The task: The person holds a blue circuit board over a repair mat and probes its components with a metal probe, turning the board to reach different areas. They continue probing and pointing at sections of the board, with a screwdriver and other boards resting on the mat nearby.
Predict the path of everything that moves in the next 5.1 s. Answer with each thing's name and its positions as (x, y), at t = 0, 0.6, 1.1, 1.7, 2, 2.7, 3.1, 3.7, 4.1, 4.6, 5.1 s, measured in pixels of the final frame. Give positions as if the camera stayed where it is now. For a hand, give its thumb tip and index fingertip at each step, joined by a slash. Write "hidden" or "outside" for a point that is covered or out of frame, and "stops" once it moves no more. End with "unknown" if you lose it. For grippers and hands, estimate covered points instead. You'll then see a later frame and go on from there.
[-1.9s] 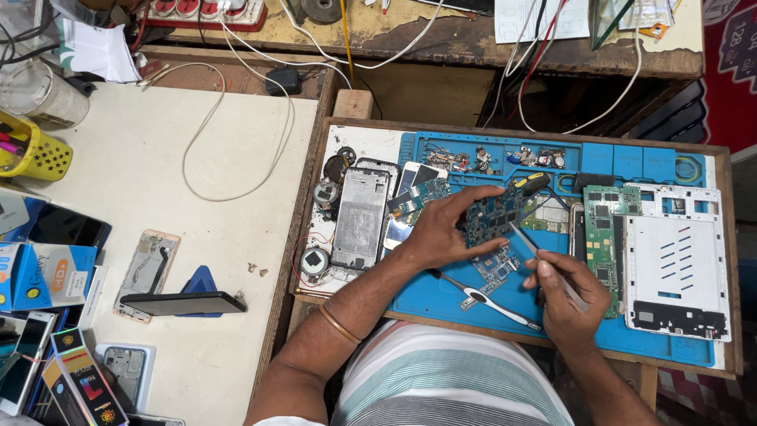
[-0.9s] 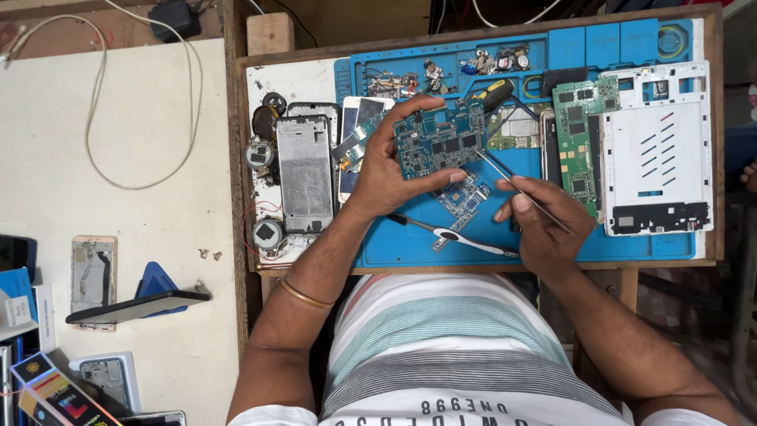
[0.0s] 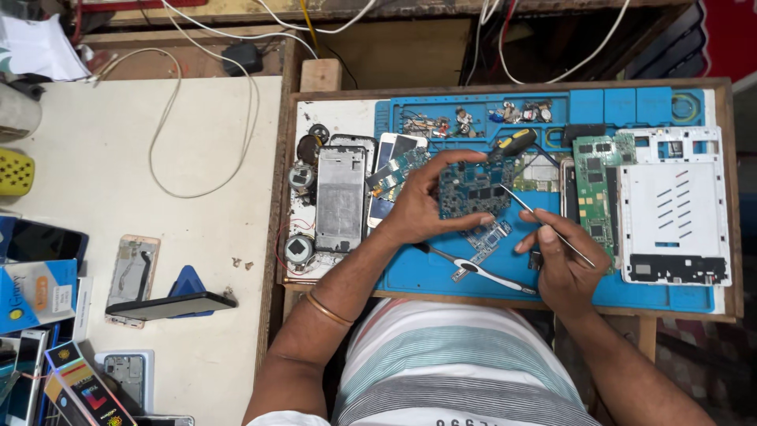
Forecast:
right hand: (546, 231)/(539, 212) (539, 231)/(532, 214) (545, 231)/(537, 214) (536, 232)/(528, 215) (536, 231)/(529, 214) (531, 234)/(526, 218) (536, 241)/(530, 224) (556, 226)/(547, 212) (557, 226)/(548, 211) (551, 229)/(543, 214) (547, 232)/(539, 217)

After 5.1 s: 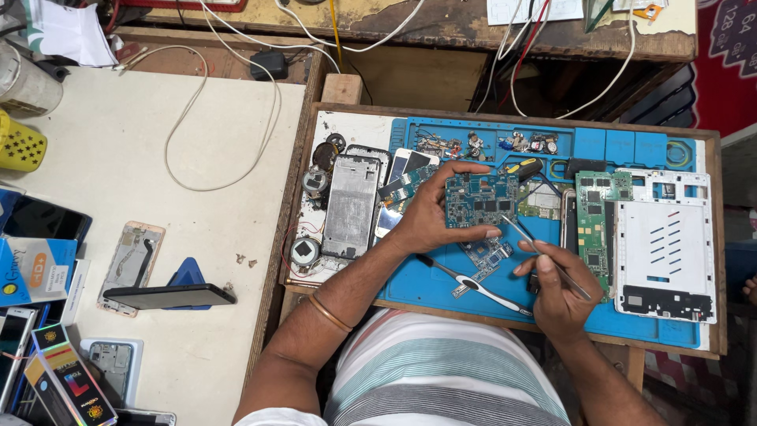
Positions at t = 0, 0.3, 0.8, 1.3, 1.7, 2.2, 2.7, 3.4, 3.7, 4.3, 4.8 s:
blue circuit board: (481, 200) (477, 196) (478, 212) (471, 199) (477, 209) (483, 208) (479, 199) (493, 235) (504, 232) (514, 233) (505, 215)
metal tweezers probe: (546, 257) (558, 251) (551, 263) (551, 260) (547, 259) (539, 257) (540, 257) (542, 279) (557, 277) (565, 279) (557, 257)
left hand: (491, 236)/(486, 174) (487, 230)/(480, 167) (486, 244)/(483, 181) (485, 235)/(475, 172) (488, 245)/(484, 183) (493, 240)/(492, 180) (491, 235)/(486, 173) (485, 275)/(510, 209) (492, 271)/(511, 202) (496, 274)/(512, 201) (496, 257)/(499, 185)
right hand: (545, 260)/(539, 244) (557, 255)/(552, 239) (546, 266)/(541, 247) (550, 268)/(545, 250) (543, 265)/(541, 248) (537, 260)/(532, 243) (538, 259)/(532, 244) (525, 264)/(507, 266) (534, 257)/(518, 266) (548, 254)/(532, 258) (542, 252)/(538, 240)

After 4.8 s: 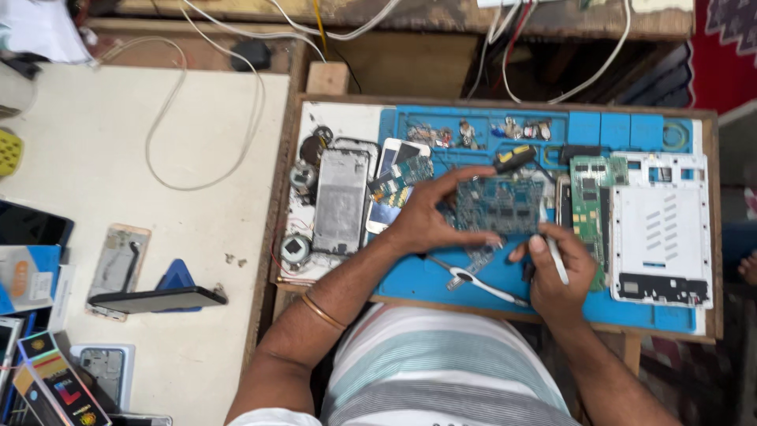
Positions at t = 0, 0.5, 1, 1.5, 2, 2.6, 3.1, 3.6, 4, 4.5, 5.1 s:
blue circuit board: (499, 205) (488, 195) (483, 201) (481, 200) (479, 198) (480, 189) (478, 184) (483, 186) (483, 186) (483, 187) (493, 197)
metal tweezers probe: (552, 245) (535, 264) (554, 244) (553, 247) (539, 250) (533, 248) (544, 242) (549, 239) (557, 238) (560, 234) (552, 237)
left hand: (490, 247)/(492, 174) (487, 236)/(479, 166) (485, 239)/(477, 171) (483, 239)/(475, 171) (482, 237)/(473, 169) (483, 228)/(474, 161) (483, 222)/(471, 155) (484, 225)/(474, 156) (484, 224)/(475, 157) (486, 223)/(477, 157) (488, 233)/(487, 169)
right hand: (538, 240)/(534, 228) (540, 280)/(526, 244) (559, 249)/(541, 227) (555, 253)/(541, 231) (543, 255)/(529, 237) (536, 250)/(524, 232) (546, 244)/(534, 226) (552, 242)/(539, 223) (557, 241)/(545, 220) (562, 236)/(548, 217) (555, 239)/(541, 220)

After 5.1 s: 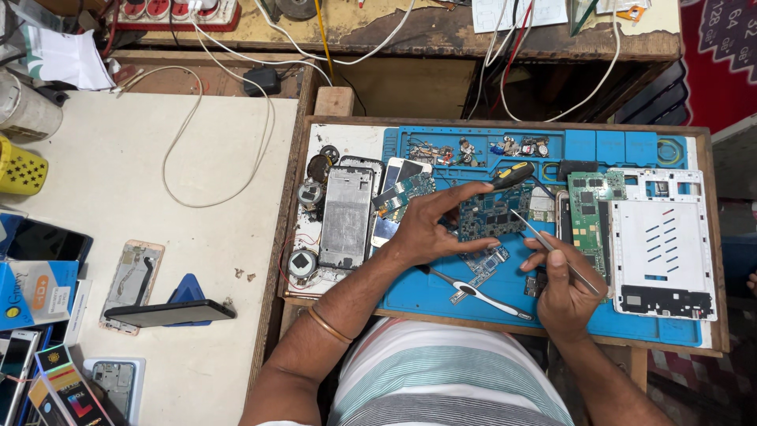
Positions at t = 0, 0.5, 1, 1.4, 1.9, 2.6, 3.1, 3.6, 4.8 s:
blue circuit board: (494, 213) (490, 208) (492, 211) (485, 203) (482, 199) (484, 208) (498, 236) (499, 231) (462, 192)
metal tweezers probe: (555, 252) (559, 248) (558, 247) (558, 247) (557, 248) (563, 258) (556, 280) (548, 267) (562, 265)
left hand: (491, 248)/(488, 186) (491, 246)/(485, 184) (491, 245)/(486, 183) (490, 239)/(478, 177) (486, 235)/(473, 174) (481, 243)/(475, 177) (485, 271)/(497, 206) (487, 267)/(498, 201) (468, 214)/(455, 165)
right hand: (557, 254)/(543, 235) (560, 250)/(546, 232) (560, 249)/(545, 232) (559, 250)/(545, 232) (558, 250)/(543, 234) (554, 256)/(542, 238) (539, 264)/(520, 256) (532, 263)/(525, 237) (578, 271)/(550, 249)

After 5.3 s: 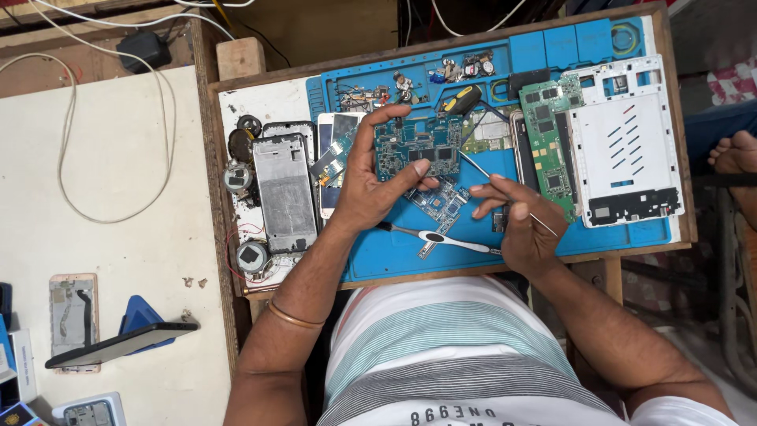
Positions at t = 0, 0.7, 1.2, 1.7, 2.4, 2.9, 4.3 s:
metal tweezers probe: (509, 195) (509, 190) (509, 186) (515, 182) (512, 180) (510, 177) (504, 184)
left hand: (423, 163)/(406, 110) (421, 154)/(408, 108) (421, 151)/(416, 117) (435, 191)/(432, 114) (422, 182)/(425, 112) (434, 193)/(424, 118) (435, 182)/(408, 118)
right hand: (519, 209)/(495, 179) (514, 193)/(492, 175) (517, 191)/(493, 177) (523, 186)/(500, 172) (513, 182)/(494, 170) (512, 179)/(492, 167) (510, 186)/(493, 174)

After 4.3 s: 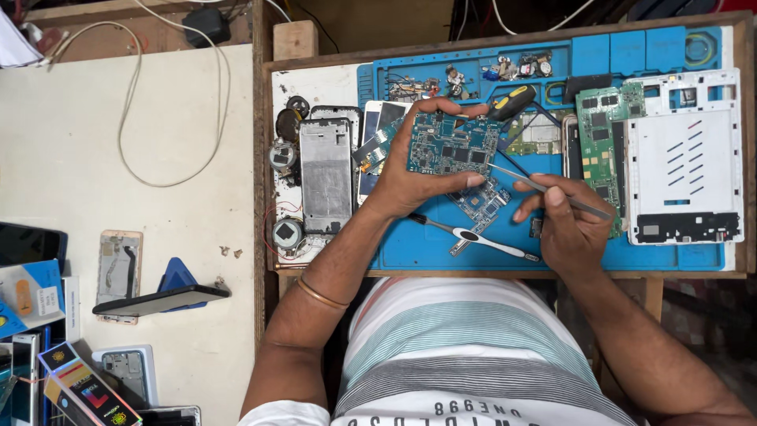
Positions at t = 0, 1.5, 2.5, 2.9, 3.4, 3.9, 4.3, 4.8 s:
blue circuit board: (453, 146) (452, 141) (464, 156) (488, 190) (498, 184) (500, 184) (500, 183) (517, 164)
metal tweezers probe: (549, 191) (546, 185) (549, 192) (540, 215) (560, 212) stops
left hand: (478, 181)/(459, 113) (474, 177)/(457, 107) (477, 204)/(472, 119) (481, 242)/(505, 165) (489, 231)/(500, 147) (490, 229)/(499, 151) (490, 227)/(501, 148) (489, 201)/(491, 129)
right hand: (555, 193)/(537, 179) (550, 186)/(532, 175) (542, 190)/(519, 184) (517, 207)/(515, 219) (535, 195)/(533, 219) (536, 195)/(533, 218) (538, 193)/(535, 217) (532, 197)/(517, 193)

